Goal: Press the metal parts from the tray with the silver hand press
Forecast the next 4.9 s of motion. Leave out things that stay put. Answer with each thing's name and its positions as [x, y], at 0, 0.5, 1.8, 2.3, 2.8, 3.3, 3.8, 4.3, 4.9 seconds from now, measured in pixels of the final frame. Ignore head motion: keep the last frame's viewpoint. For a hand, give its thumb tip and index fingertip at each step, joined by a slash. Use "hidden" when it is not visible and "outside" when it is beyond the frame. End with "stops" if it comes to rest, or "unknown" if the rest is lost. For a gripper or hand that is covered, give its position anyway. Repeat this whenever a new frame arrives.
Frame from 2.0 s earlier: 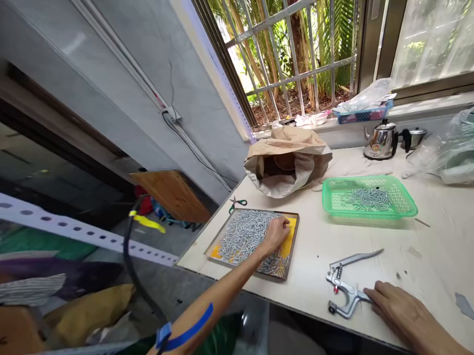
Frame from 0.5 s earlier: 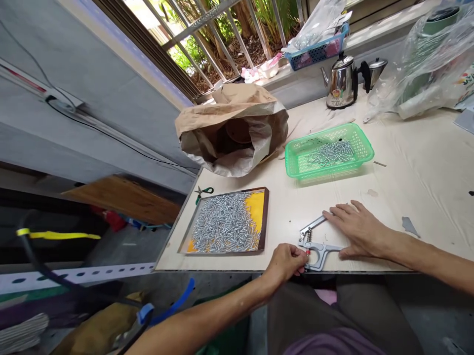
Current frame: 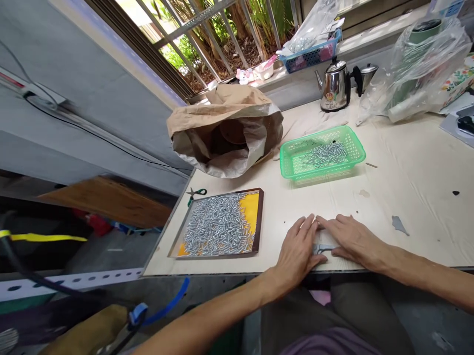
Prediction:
silver hand press: [322, 248] [330, 231] [276, 249] [276, 249] [299, 239] [307, 237] [310, 241] [312, 241] [328, 229]
left hand: [322, 254]/[320, 228] [334, 240]/[328, 235] unknown
right hand: [333, 247]/[315, 220] [342, 236]/[341, 234] [298, 240]/[297, 249] [297, 142]/[291, 142] [331, 238]/[328, 243] [342, 238]/[335, 251] [330, 246]/[327, 237] [330, 244]/[322, 218] [339, 230]/[334, 231]

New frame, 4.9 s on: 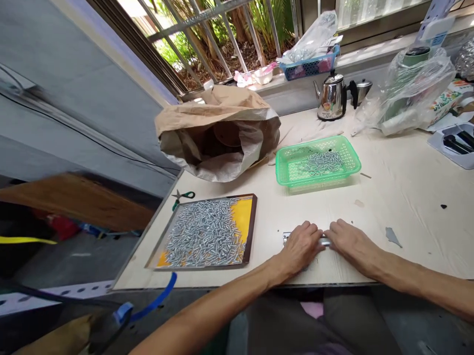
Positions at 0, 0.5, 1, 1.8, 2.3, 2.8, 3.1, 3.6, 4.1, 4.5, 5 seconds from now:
silver hand press: [324, 241] [294, 252] [289, 256] [289, 256] [289, 256] [288, 261] [292, 262] [302, 255] [307, 254] stops
left hand: [324, 246]/[320, 240] [336, 265]/[339, 247] [358, 320]/[353, 299] [240, 201]/[245, 203] [237, 219]/[237, 218] [240, 228]/[247, 225] [275, 254]/[279, 248] [297, 258]/[292, 261] [299, 264]/[288, 270] [302, 268]/[289, 276] [291, 258]/[284, 273]
right hand: [333, 240]/[328, 241] [326, 218]/[324, 216] [290, 254]/[295, 264] [332, 217]/[322, 209] unknown

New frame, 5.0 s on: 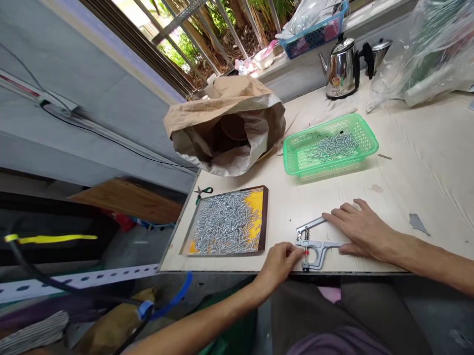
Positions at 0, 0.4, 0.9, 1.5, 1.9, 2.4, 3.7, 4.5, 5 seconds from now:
silver hand press: [320, 245] [331, 244] [334, 236] [296, 254] [261, 263] [261, 263] [314, 243] [318, 244] [327, 241]
left hand: [305, 246]/[299, 260] [336, 247]/[338, 214] [340, 236]/[336, 236] [345, 254]/[356, 245] [266, 238]/[273, 233] [262, 210]/[263, 217] [305, 254]/[303, 261] [306, 256]/[305, 262] [328, 247]/[326, 219]
right hand: [339, 243]/[324, 217] [349, 247]/[333, 212] [348, 230]/[348, 238] [328, 208]/[328, 212] [285, 242]/[293, 248] [316, 201]/[319, 211] [349, 243]/[334, 249] [333, 245]/[319, 210] [338, 245]/[327, 218]

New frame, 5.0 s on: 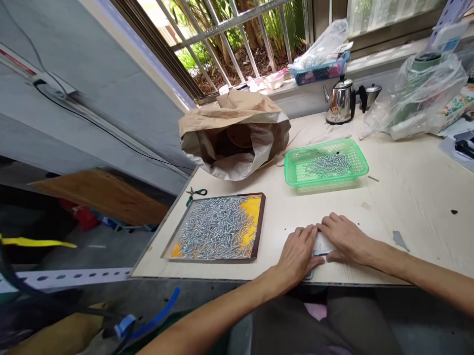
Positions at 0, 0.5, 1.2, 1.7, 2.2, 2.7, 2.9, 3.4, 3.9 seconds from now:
silver hand press: [321, 250] [328, 235] [308, 240] [301, 247] [311, 243] [311, 248] stops
left hand: [319, 258]/[319, 230] [326, 241]/[324, 239] [337, 255]/[345, 251] [250, 223]/[253, 225] [265, 231]/[268, 232] [297, 254]/[296, 259] [299, 259]/[295, 265] [305, 264]/[295, 271] [304, 258]/[301, 250]
right hand: [329, 257]/[320, 230] [335, 237]/[334, 240] [323, 215]/[322, 220] [283, 230]/[282, 238] [322, 246]/[323, 247] [335, 249]/[327, 259] [332, 253]/[325, 258] [330, 260]/[316, 222] [326, 256]/[318, 233]

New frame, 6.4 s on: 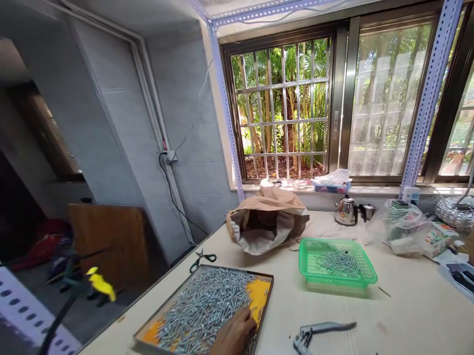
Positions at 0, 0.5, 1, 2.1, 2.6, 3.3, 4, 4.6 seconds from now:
silver hand press: [315, 340] outside hidden outside outside outside outside outside
left hand: [250, 325]/[253, 335] [255, 318]/[249, 325] outside/[299, 354] outside outside outside outside outside

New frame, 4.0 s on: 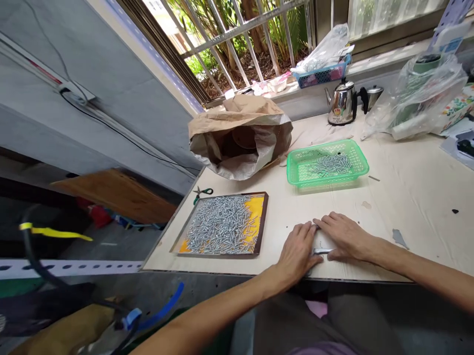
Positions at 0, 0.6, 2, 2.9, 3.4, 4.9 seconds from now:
silver hand press: [320, 249] [327, 240] [316, 231] [315, 234] [313, 238] [329, 235]
left hand: [318, 255]/[319, 232] [326, 243]/[324, 242] [349, 241]/[352, 238] [262, 217]/[266, 219] [301, 241]/[301, 243] [298, 242]/[302, 245]
right hand: [331, 255]/[314, 222] [334, 238]/[335, 246] [295, 191]/[290, 194] [336, 234]/[335, 245] [340, 239]/[334, 253] [348, 234]/[350, 243]

